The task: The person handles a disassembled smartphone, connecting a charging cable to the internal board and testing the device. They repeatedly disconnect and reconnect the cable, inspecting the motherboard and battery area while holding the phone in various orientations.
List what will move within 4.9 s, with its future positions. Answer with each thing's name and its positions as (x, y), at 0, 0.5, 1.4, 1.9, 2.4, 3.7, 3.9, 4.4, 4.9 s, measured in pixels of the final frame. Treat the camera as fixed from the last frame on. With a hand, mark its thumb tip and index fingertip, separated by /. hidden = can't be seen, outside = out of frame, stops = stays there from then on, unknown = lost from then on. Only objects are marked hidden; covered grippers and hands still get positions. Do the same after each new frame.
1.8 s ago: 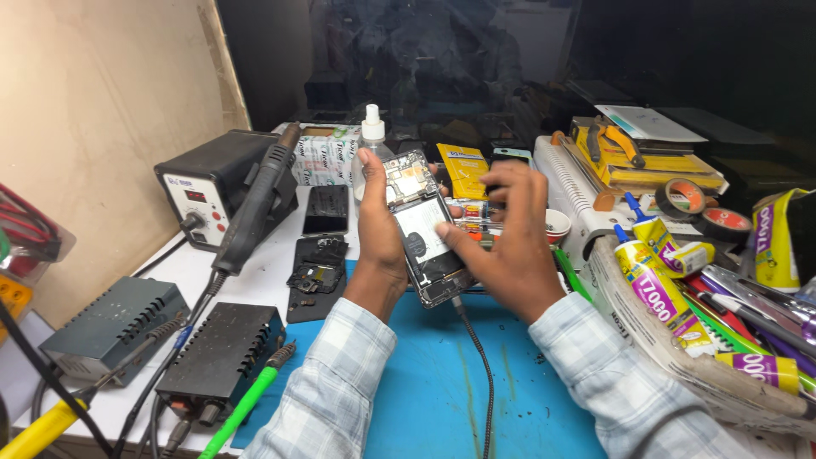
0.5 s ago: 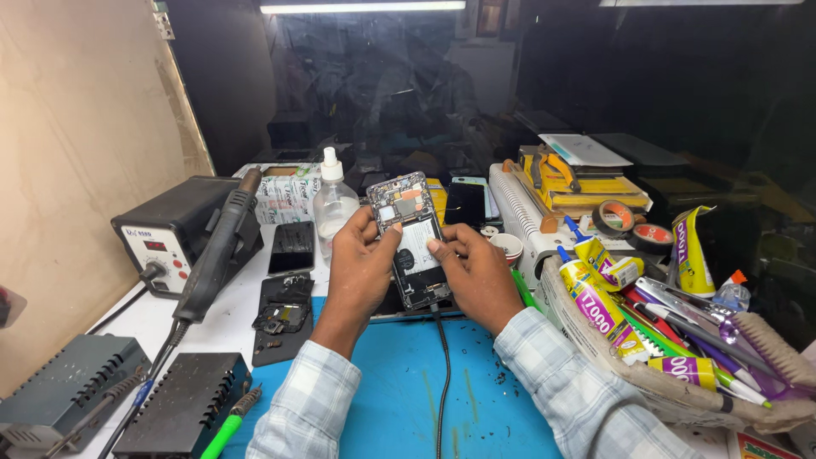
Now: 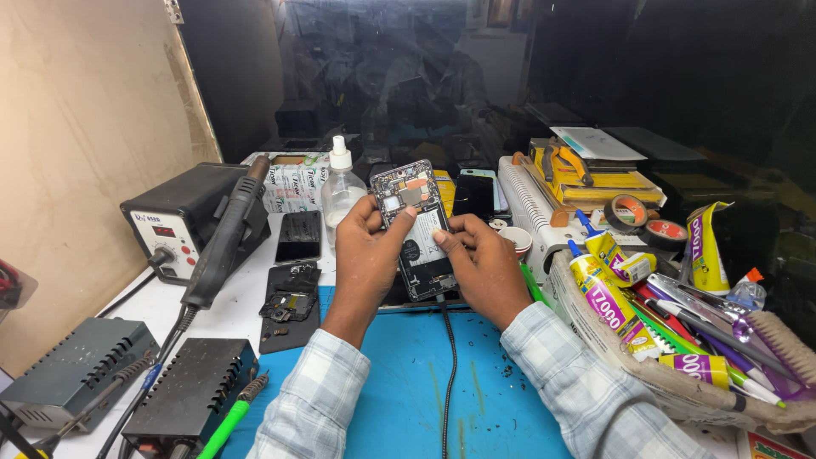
left hand: (411, 210)/(408, 196) (411, 212)/(406, 196) (425, 212)/(401, 201) (415, 210)/(389, 182) (401, 208)/(387, 191) (393, 209)/(385, 185) (390, 208)/(387, 188) (392, 210)/(387, 191) (386, 203)/(395, 184)

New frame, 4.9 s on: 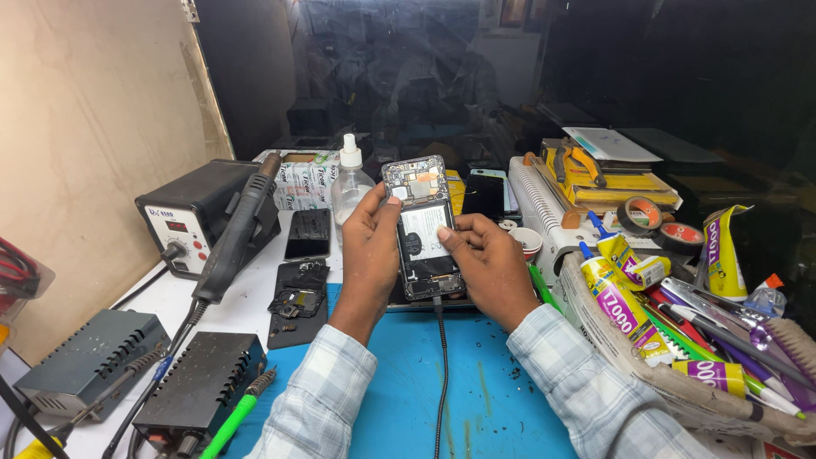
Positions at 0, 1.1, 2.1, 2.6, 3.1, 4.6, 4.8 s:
disassembled black smartphone: (425, 228) (427, 234) (442, 239) (448, 239) (430, 237) (426, 243) (430, 246)
left hand: (395, 200)/(404, 181) (402, 205)/(407, 191) (424, 209)/(423, 194) (427, 209)/(424, 194) (410, 207)/(405, 191) (431, 217)/(410, 196) (436, 216)/(418, 193)
right hand: (442, 233)/(442, 230) (465, 206)/(446, 233) (462, 211)/(454, 236) (461, 213)/(462, 237) (446, 233)/(445, 234) (446, 227)/(445, 234) (452, 219)/(449, 244)

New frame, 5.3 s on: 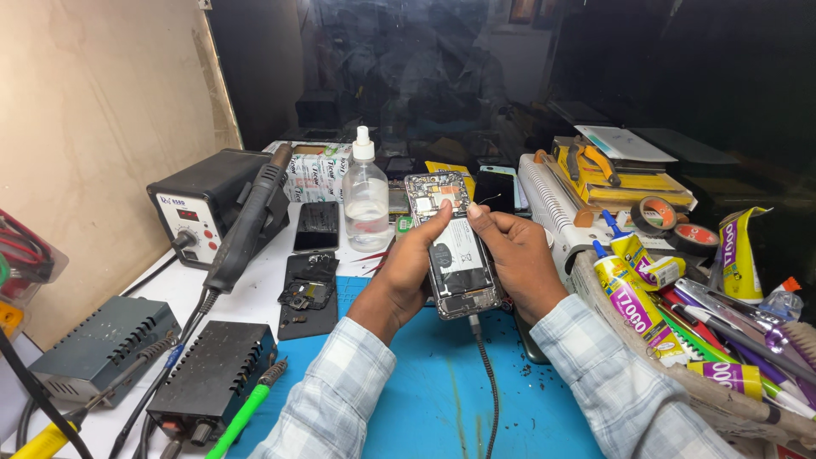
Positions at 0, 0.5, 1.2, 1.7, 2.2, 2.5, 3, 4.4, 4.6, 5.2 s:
disassembled black smartphone: (453, 245) (356, 230) (396, 218) (331, 210) (331, 229) (329, 275) (327, 311) (322, 292) stops
braided charging cable: (493, 385) (491, 352) (520, 365) (424, 371) (340, 409) (328, 430) outside (344, 421) stops
left hand: (443, 201)/(480, 214) (292, 208)/(360, 207) (391, 214)/(369, 207) (313, 199)/(318, 190) (353, 222)/(311, 218) (345, 265)/(307, 253) (343, 288)/(309, 264) (519, 273)/(510, 249) (547, 294)/(535, 277) (510, 293)/(505, 276)
right hand: (477, 208)/(454, 225) (426, 264)/(424, 267) (439, 264)/(441, 265) (456, 235)/(454, 248) (460, 234)/(461, 245) (463, 237)/(466, 249) (476, 229)/(477, 240) (509, 216)/(514, 215) (552, 192)/(551, 193) (687, 143)/(673, 155)

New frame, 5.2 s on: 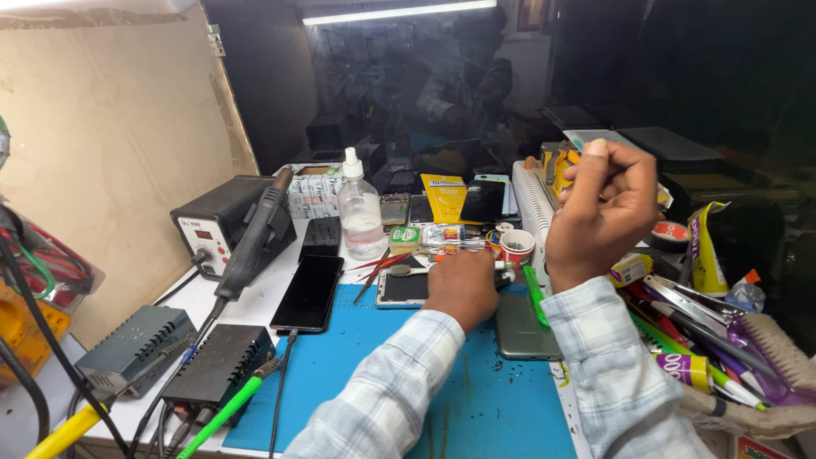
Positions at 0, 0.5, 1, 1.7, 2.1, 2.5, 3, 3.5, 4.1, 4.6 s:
mint green smartphone: (523, 328) (523, 328) (523, 328) (523, 328) (534, 327) (528, 304) (514, 299) (436, 240) (444, 237) (405, 214)
white-framed phone body: (407, 289) (407, 289) (435, 279) (431, 282) (423, 287) stops
black and white cleaning brush: (449, 269) (450, 250) (448, 254) (432, 262) (432, 262) (432, 262) (432, 262) hidden hidden hidden
left hand: (485, 288)/(481, 273) (433, 259)/(430, 251) (439, 251)/(432, 238) (408, 308)/(412, 267) (541, 316)/(499, 291) (557, 327)/(488, 289) (511, 298)/(499, 305) (426, 246)/(421, 240) (412, 222)/(437, 225) (389, 222)/(432, 202)
right hand: (596, 145)/(589, 156) (574, 148)/(569, 159) (564, 151)/(558, 163) (566, 151)/(560, 162) (567, 151)/(562, 162) (567, 152)/(562, 163) (564, 152)/(556, 164) (458, 234)/(474, 205) (452, 216)/(471, 183) (377, 278)/(403, 206)

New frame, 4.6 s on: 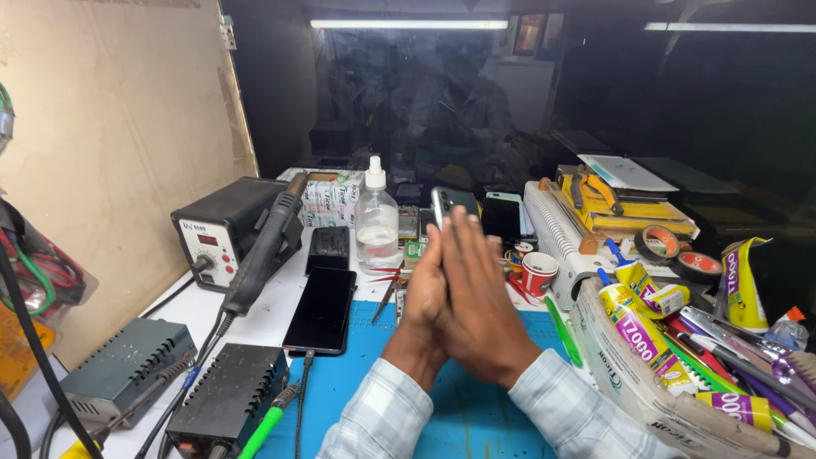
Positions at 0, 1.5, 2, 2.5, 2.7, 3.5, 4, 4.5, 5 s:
mint green smartphone: (453, 229) (450, 283) (417, 239) (410, 248) (408, 249) (409, 250) (415, 251) (418, 251) (422, 256)
thin SIM ejector pin: hidden hidden hidden hidden (629, 340) (449, 277) (454, 276) (457, 282) (601, 283)
left hand: (430, 237)/(474, 218) (445, 230)/(475, 269) (449, 231)/(444, 223) (429, 223)/(423, 236) (425, 221)/(423, 231) (429, 226)/(424, 231) (437, 228)/(432, 232) (440, 227)/(431, 233) (441, 232)/(438, 233)
right hand: (431, 300)/(452, 221) (485, 254)/(486, 222) (458, 273)/(466, 256) (632, 353)/(648, 339) (627, 333)/(641, 326) (466, 266)/(465, 272) (467, 266)/(466, 273) (468, 278)/(470, 279) (608, 285)/(617, 274)

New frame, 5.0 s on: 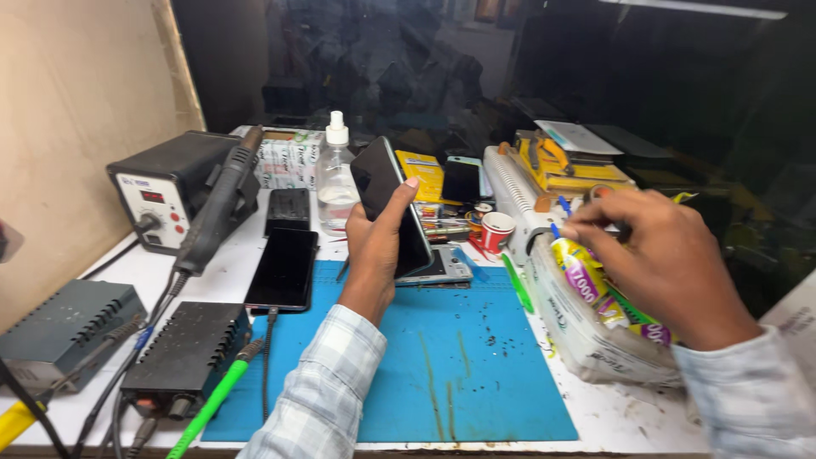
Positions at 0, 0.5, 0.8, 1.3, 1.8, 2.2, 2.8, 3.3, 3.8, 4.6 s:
mint green smartphone: (391, 208) (387, 208) (382, 202) (358, 191) (365, 197) (364, 199) (361, 198) (361, 198) (374, 214) (381, 238)
small SIM card tray: hidden hidden hidden hidden hidden (414, 238) (424, 247) (419, 331) (422, 324) (422, 324)
thin SIM ejector pin: (561, 229) (578, 294) hidden hidden hidden hidden hidden hidden hidden hidden
left hand: (410, 184)/(406, 188) (408, 185)/(402, 189) (408, 182)/(383, 186) (399, 179)/(346, 188) (405, 187)/(349, 195) (401, 186)/(348, 195) (400, 185)/(348, 193) (382, 174)/(369, 177) (397, 195)/(330, 155) (402, 201)/(361, 178)
right hand: (568, 230)/(576, 221) (578, 297)/(592, 290) (515, 236)/(509, 220) (421, 230)/(414, 225) (418, 243)/(418, 239) (416, 242)/(414, 241) (435, 236)/(434, 241) (417, 316)/(420, 300) (418, 261)/(407, 257) (419, 292)/(411, 287)

